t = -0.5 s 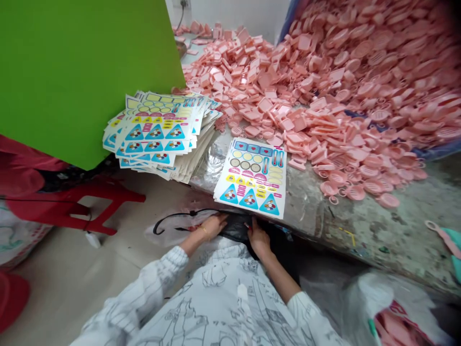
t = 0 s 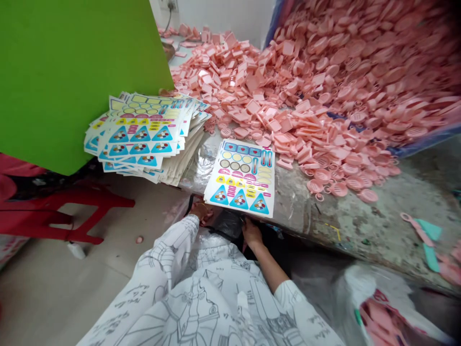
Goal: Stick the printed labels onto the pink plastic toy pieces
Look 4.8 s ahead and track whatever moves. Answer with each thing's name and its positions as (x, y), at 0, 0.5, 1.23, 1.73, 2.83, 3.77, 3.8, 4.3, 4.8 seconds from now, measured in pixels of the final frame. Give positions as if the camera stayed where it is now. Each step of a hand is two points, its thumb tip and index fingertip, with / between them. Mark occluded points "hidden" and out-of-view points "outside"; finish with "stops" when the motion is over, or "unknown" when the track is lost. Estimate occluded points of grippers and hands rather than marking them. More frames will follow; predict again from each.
clear plastic bag with black rim holding pink parts: (212, 219) (200, 219) (184, 214) stops
flat pink plastic toy piece: hidden hidden hidden (233, 121) (221, 169) (229, 168) stops
right hand: (245, 227)/(244, 218) (247, 236)/(246, 221) (239, 242)/(232, 239) unknown

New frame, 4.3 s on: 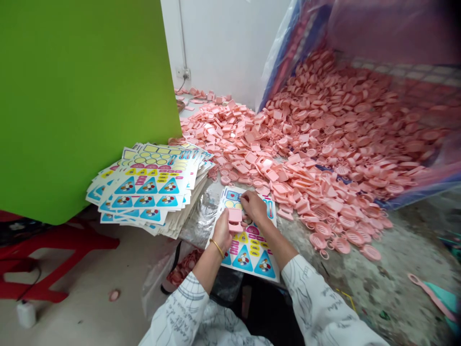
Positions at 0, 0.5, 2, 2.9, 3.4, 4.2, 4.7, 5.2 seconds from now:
flat pink plastic toy piece: (235, 220) (235, 219) (237, 219) (237, 220) (236, 219) (251, 238) stops
blue heart sticker: (232, 195) (232, 195) (232, 195) (235, 194) (235, 186) (253, 230) stops
left hand: (228, 208)/(238, 209) (228, 207)/(239, 210) (231, 207)/(237, 209) (231, 207)/(237, 206) (232, 205)/(238, 206) (236, 220)/(254, 220) (238, 223)/(254, 222) (240, 223)/(256, 224)
right hand: (241, 197)/(242, 199) (237, 184)/(245, 189) (238, 197)/(241, 201) (232, 195)/(241, 198) (236, 177)/(241, 187) (263, 235)/(267, 244) (260, 237)/(264, 245) (260, 238)/(265, 246)

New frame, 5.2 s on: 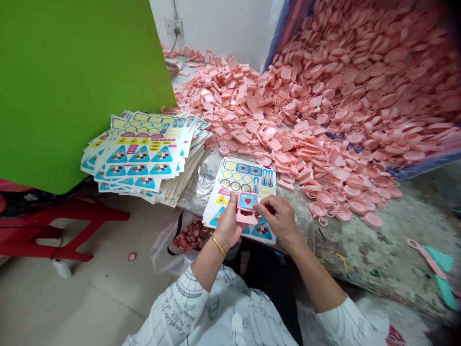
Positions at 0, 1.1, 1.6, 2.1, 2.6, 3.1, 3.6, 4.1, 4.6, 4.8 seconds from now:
small red hand tool: hidden (290, 236) outside (391, 343) (306, 288) (301, 285) (298, 235) hidden hidden hidden
flat pink plastic toy piece: hidden hidden hidden hidden hidden (287, 149) (276, 236) (239, 194) stops
left hand: (234, 191)/(251, 192) (259, 208)/(248, 205) unknown
right hand: (255, 205)/(260, 212) (280, 234)/(281, 232) outside (373, 326)/(346, 299) (299, 283)/(286, 273) (297, 278)/(288, 270) (283, 230)/(279, 229) (264, 174)/(259, 177) (255, 168)/(253, 169) (254, 170)/(252, 172)

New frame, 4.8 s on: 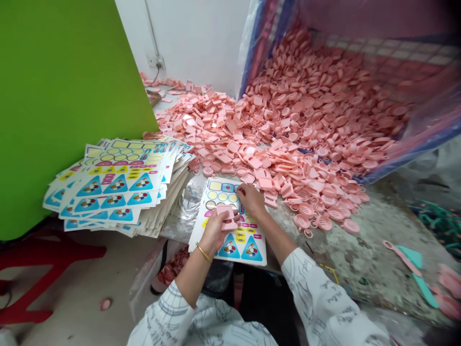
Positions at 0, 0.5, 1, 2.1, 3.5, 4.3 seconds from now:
small red hand tool: hidden hidden (251, 213) (251, 220) outside (313, 295)
blue heart sticker: (228, 187) (227, 176) (229, 210) (229, 216) hidden hidden
left hand: (231, 214)/(230, 207) (232, 214)/(229, 208) (212, 204)/(230, 207) (216, 205)/(232, 208) (339, 244)/(346, 235) (268, 185)/(266, 185)
right hand: (239, 190)/(238, 191) (232, 173)/(240, 178) (238, 211)/(246, 218) (237, 217)/(245, 223) outside (304, 289)/(298, 290)

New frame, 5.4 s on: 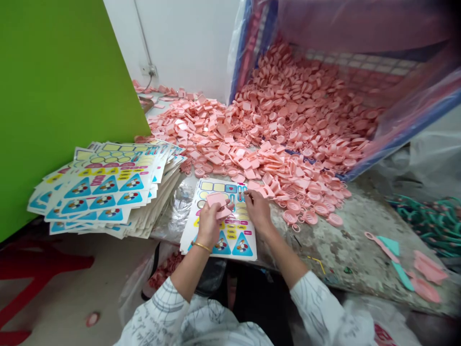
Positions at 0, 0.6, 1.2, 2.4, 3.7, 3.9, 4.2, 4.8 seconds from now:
small red hand tool: hidden hidden hidden hidden (253, 226) (253, 226) (254, 226) (257, 234)
flat pink plastic toy piece: (219, 205) (221, 210) (222, 211) (222, 211) (231, 228) (231, 228) (232, 229) (236, 234)
blue heart sticker: (231, 189) (231, 189) (231, 189) (237, 178) (230, 220) (230, 220) (232, 220) (237, 227)
left hand: (223, 206)/(222, 199) (225, 210)/(223, 202) (225, 210)/(223, 202) (226, 210)/(223, 202) (217, 210)/(231, 216) (218, 210)/(232, 216) (220, 211)/(235, 216) (235, 221)/(235, 223)
right hand: (246, 196)/(242, 195) (242, 190)/(241, 190) (243, 190)/(241, 191) (235, 179)/(245, 182) (239, 222)/(247, 229) (239, 223)/(247, 230) (240, 223)/(248, 230) (247, 232)/(254, 238)

